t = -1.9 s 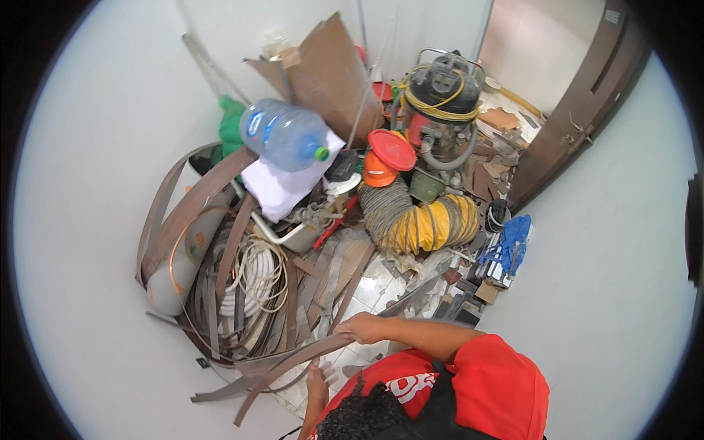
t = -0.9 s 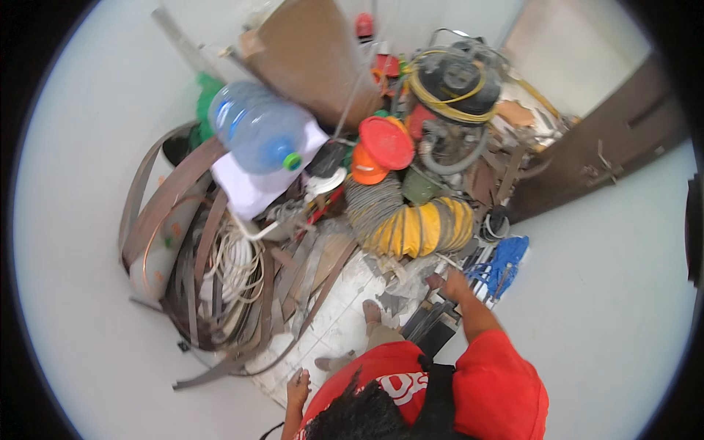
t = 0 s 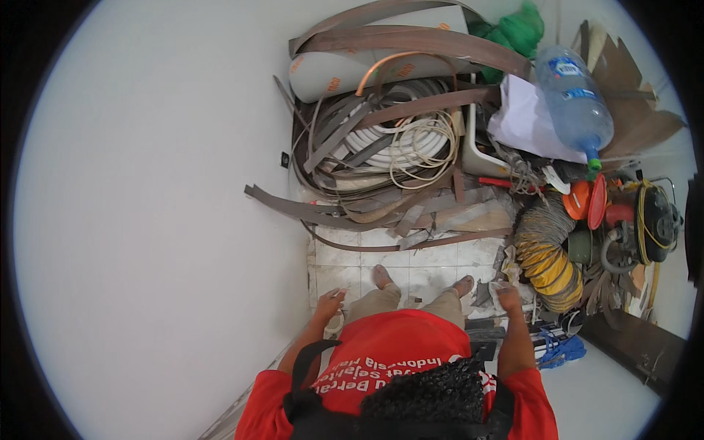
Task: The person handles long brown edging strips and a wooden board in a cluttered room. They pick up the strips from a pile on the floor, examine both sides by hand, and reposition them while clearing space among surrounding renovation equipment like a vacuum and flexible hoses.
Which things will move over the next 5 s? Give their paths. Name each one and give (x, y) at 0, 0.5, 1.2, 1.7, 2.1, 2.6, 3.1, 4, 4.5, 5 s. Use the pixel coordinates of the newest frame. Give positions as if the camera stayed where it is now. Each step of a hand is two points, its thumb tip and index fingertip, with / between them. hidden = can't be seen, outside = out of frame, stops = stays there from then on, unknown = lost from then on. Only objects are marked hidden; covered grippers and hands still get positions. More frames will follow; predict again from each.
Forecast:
short brown edging strip: hidden hidden hidden (380, 210) (386, 253) (324, 278) (320, 259) (344, 256) (356, 238) (355, 244)
brown edging strip with tan underside: (391, 208) (391, 208) (391, 208) (391, 208) (391, 208) (391, 208) (362, 237) (350, 232) (365, 232) (365, 239)
long brown woodgrain edging strip: (410, 218) (410, 218) (410, 218) (410, 218) (410, 218) (410, 218) (410, 218) (423, 213) (396, 227) (394, 249)
left hand: (346, 292)/(340, 290) (327, 293)/(319, 289) (312, 271)/(310, 277) (301, 294)/(301, 303) (304, 286)/(305, 294) (325, 277)/(325, 279) (321, 254)/(322, 254) (355, 267)/(350, 264) (365, 246)/(362, 246) (366, 250)/(359, 254)
right hand: (495, 291)/(498, 286) (456, 268)/(460, 262) (404, 240)/(407, 236) (383, 231)/(385, 221) (375, 256)/(375, 257) (345, 245)/(354, 235) (338, 232)/(338, 236) (411, 225)/(430, 234) (388, 266)/(384, 268) (369, 315)/(371, 306)

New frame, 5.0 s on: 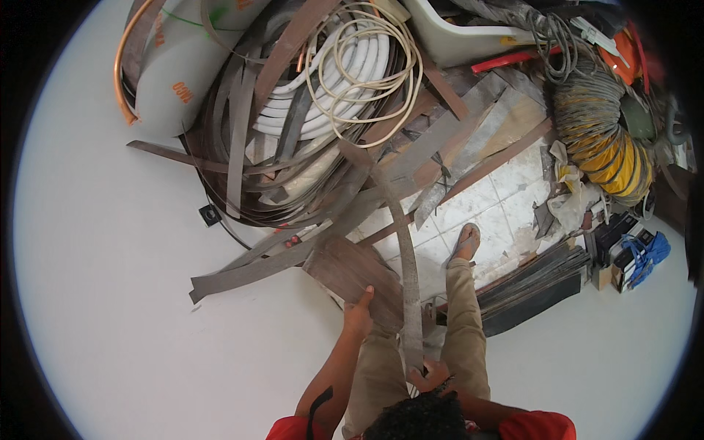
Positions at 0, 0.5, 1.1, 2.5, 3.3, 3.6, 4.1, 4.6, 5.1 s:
short brown edging strip: (350, 280) (362, 285) (370, 264) (359, 258) (356, 226) (340, 309) (114, 346) hidden hidden
brown edging strip with tan underside: (357, 269) (356, 271) (362, 251) (352, 242) (355, 218) (313, 244) (154, 348) hidden hidden
long brown woodgrain edging strip: (407, 253) (375, 259) (342, 273) (331, 267) (322, 230) (281, 261) (96, 427) hidden hidden
silvery grey edging strip: (473, 151) (473, 151) (473, 151) (533, 181) (450, 206) (364, 235) (126, 388) hidden hidden
left hand: (368, 286)/(363, 284) (367, 287)/(382, 274) (371, 283)/(364, 270) (363, 280)/(354, 273) (342, 263)/(353, 249) (304, 301)/(325, 292) outside/(170, 428) unknown
right hand: (416, 371)/(414, 355) (424, 346)/(421, 321) (447, 227)/(451, 223) (531, 215)/(521, 211) (354, 375)/(359, 371) (327, 396)/(325, 389) outside/(270, 439) outside unknown

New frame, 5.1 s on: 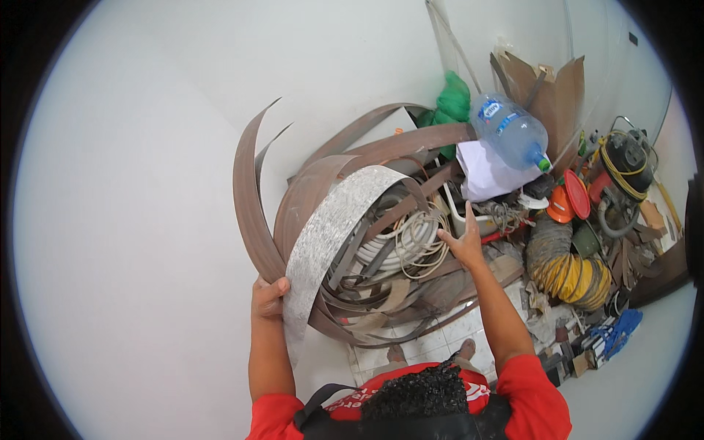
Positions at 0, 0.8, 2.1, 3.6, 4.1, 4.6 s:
short brown edging strip: (295, 214) (368, 209) (412, 210) (418, 183) (529, 182) (518, 207)
brown edging strip with tan underside: (303, 198) (367, 220) (410, 226) (422, 244) (469, 238) (441, 286)
long brown woodgrain edging strip: (255, 231) (337, 213) (378, 216) (372, 191) (517, 202) (519, 213)
silvery grey edging strip: (324, 225) (390, 235) (416, 252) (395, 184) (551, 181) (557, 220)
left hand: (283, 277)/(289, 251) (369, 263)/(368, 248) (404, 278)/(398, 254) (397, 200)/(403, 188) (403, 249)/(403, 266) (424, 242)/(441, 253)
right hand: (439, 232)/(469, 201) (391, 252)/(385, 241) (461, 190)/(466, 176) (416, 267)/(420, 258) (508, 226)/(509, 216) (511, 284)/(509, 265)

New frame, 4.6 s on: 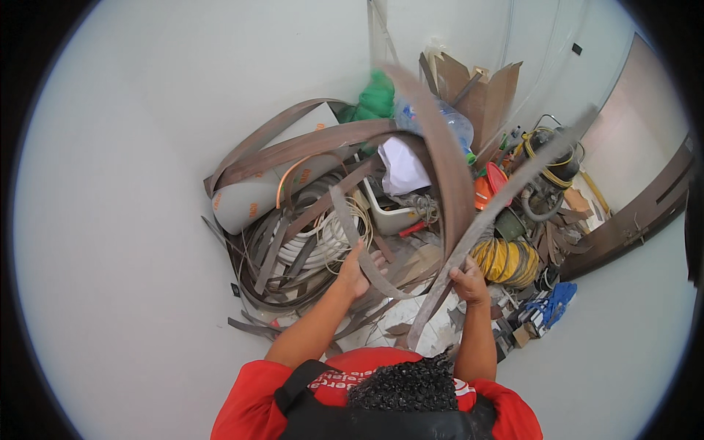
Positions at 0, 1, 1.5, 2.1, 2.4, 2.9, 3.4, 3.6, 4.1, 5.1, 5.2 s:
short brown edging strip: (453, 198) (349, 208) (317, 169) (399, 187) (410, 183) (404, 157) (428, 199) (510, 224) (550, 286) hidden hidden
brown edging strip with tan underside: (380, 280) (398, 279) (391, 258) (419, 225) (410, 229) (395, 221) (428, 219) (481, 256) (529, 297) hidden hidden
long brown woodgrain edging strip: (454, 203) (341, 212) (299, 204) (362, 210) (371, 200) (366, 194) (419, 199) (473, 234) (526, 288) hidden hidden
silvery grey edging strip: (493, 209) (367, 198) (326, 196) (386, 214) (399, 210) (398, 204) (446, 221) (490, 247) (532, 291) hidden hidden
left hand: (357, 238)/(372, 248) (382, 235)/(377, 220) (352, 225)/(349, 212) (391, 253)/(393, 238) (405, 244)/(405, 229) (392, 230)/(376, 217) (433, 245)/(426, 235) (438, 257)/(424, 243) (342, 306)/(326, 297) (333, 357)/(323, 353) (328, 350)/(318, 357)
right hand: (453, 271)/(447, 253) (387, 274)/(387, 257) (417, 269)/(411, 283) (428, 247)/(420, 232) (408, 265)/(421, 227) (402, 261)/(400, 237) (440, 267)/(440, 253) (480, 293)/(487, 280) (518, 328)/(527, 321) (440, 368)/(444, 370) (442, 369)/(443, 371)

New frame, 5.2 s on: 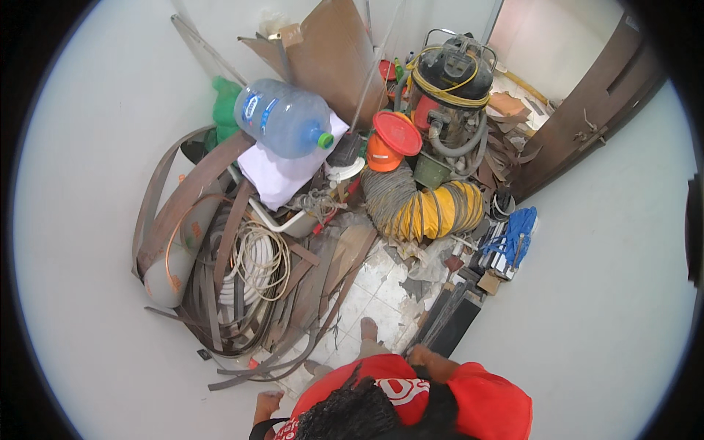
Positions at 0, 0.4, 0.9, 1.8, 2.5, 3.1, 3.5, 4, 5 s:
long grey-brown edging strip: (306, 313) (306, 313) (306, 313) (306, 313) (311, 328) (255, 320) (285, 324) (285, 290) (259, 340)
left hand: (282, 392)/(279, 400) (290, 374)/(284, 372) (291, 412)/(288, 412) (274, 394)/(269, 393) (296, 407)/(296, 410) (275, 358)/(253, 345) (258, 319)/(266, 312) (228, 316)/(236, 295) (267, 357)/(259, 331)
right hand: (406, 360)/(410, 358) (418, 282)/(420, 277) (400, 325)/(401, 318) (334, 352)/(338, 346) (315, 316)/(323, 312) (292, 320)/(289, 315) (326, 394)/(326, 388) (388, 391)/(401, 344) (270, 371)/(266, 324)

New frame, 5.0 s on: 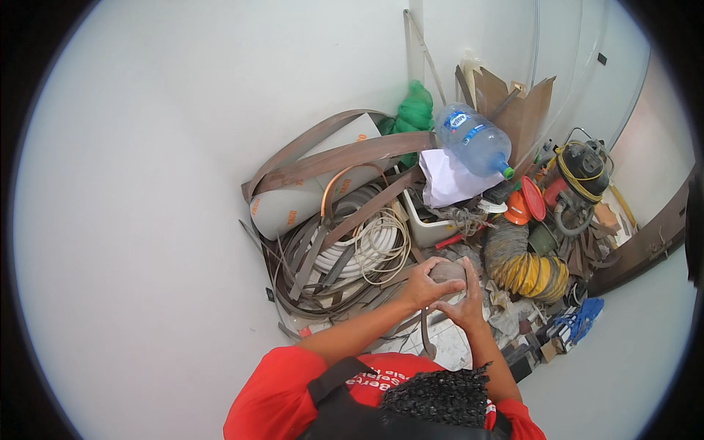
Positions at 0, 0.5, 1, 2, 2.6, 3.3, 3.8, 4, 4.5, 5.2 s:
long grey-brown edging strip: (445, 273) (439, 265) (418, 281) (628, 216) hidden hidden hidden hidden hidden hidden
left hand: (459, 284)/(449, 266) (445, 262)/(447, 268) (399, 262)/(412, 270) (365, 306)/(359, 304) (580, 279)/(582, 201) (568, 351)/(589, 256) (583, 362)/(606, 276) (575, 360)/(597, 270) (332, 275)/(311, 255) (298, 345)/(292, 356)
right hand: (432, 307)/(466, 260) (421, 291)/(445, 262) (426, 299)/(427, 270) (627, 244)/(631, 230) (489, 365)/(492, 360) (498, 356)/(499, 354) (508, 355)/(512, 352) (509, 357)/(513, 353) (457, 385)/(461, 380) (412, 356)/(416, 351)

